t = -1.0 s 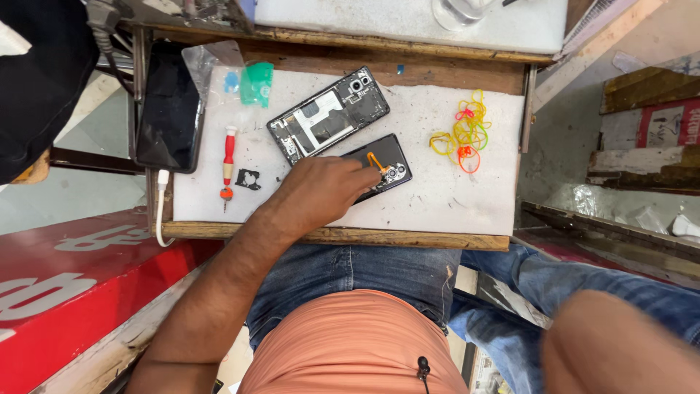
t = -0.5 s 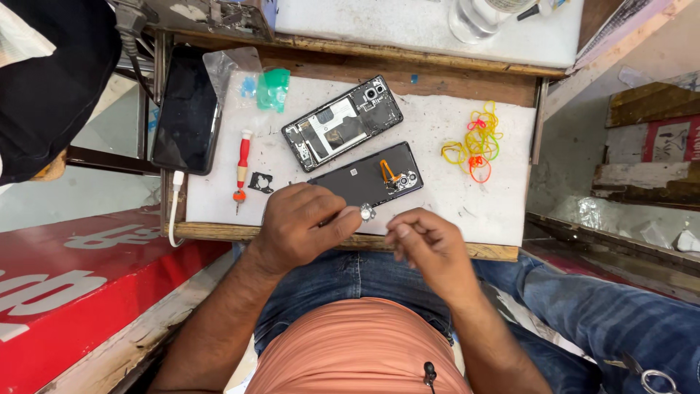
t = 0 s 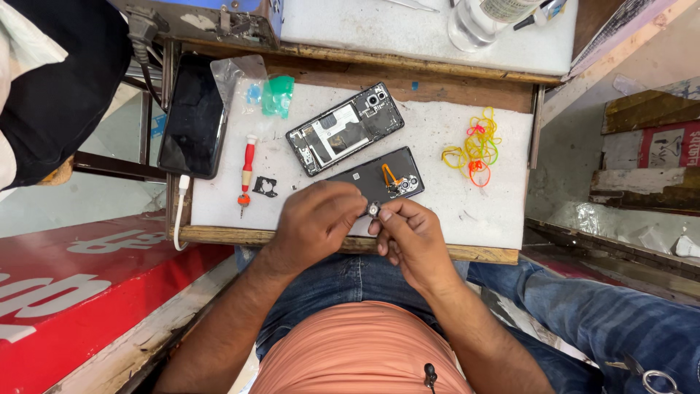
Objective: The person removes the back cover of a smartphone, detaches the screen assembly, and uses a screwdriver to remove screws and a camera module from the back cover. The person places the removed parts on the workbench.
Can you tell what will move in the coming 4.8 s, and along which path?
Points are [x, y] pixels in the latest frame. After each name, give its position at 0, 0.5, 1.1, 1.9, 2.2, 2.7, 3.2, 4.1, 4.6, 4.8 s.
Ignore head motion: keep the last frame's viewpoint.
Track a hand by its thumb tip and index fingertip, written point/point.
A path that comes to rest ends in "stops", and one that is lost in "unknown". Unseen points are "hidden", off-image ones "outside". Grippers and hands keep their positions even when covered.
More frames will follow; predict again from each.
small black and silver camera module: [373, 209] [366, 203] [364, 209] [357, 211] [354, 216] [353, 216] [357, 215] [370, 233] [398, 237] [393, 246]
left hand: [360, 210]/[363, 198] [357, 203]/[358, 200] [357, 199]/[359, 205] [346, 205]/[350, 197] [342, 196]/[342, 200] [350, 205]/[351, 209] [350, 210]/[349, 208] [362, 242]/[364, 218] [393, 258]/[394, 222] [394, 262]/[397, 232]
right hand: [386, 212]/[379, 217] [373, 211]/[369, 214] [371, 217]/[367, 219] [366, 218]/[361, 223] [362, 221]/[358, 225] [362, 220]/[359, 224] [366, 219]/[360, 223] [382, 238]/[372, 242] [409, 242]/[399, 246] [403, 249]/[394, 256]

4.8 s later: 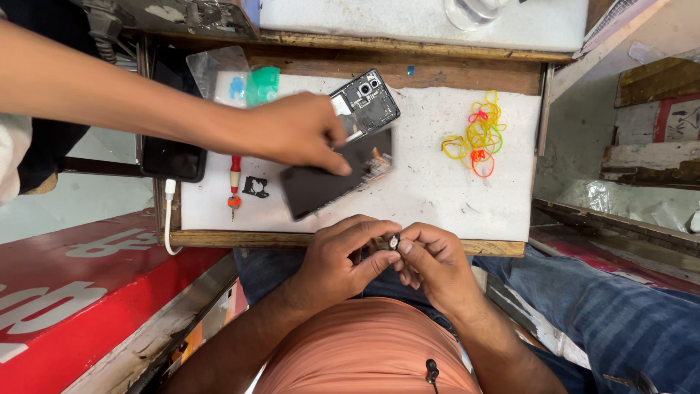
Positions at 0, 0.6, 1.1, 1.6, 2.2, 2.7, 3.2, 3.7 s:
small black and silver camera module: [394, 241] [390, 233] [393, 229] [354, 195] [338, 191] stops
left hand: [395, 258]/[397, 227] [391, 246]/[386, 218] [393, 242]/[385, 217] [361, 208]/[347, 187] [345, 204]/[329, 182] [343, 200]/[334, 177] [319, 182]/[313, 176] [297, 174]/[292, 166]
right hand: [405, 242]/[396, 249] [412, 231]/[386, 238] [413, 223]/[392, 242] [435, 202]/[422, 197] [398, 208]/[396, 197] [391, 204]/[389, 192] stops

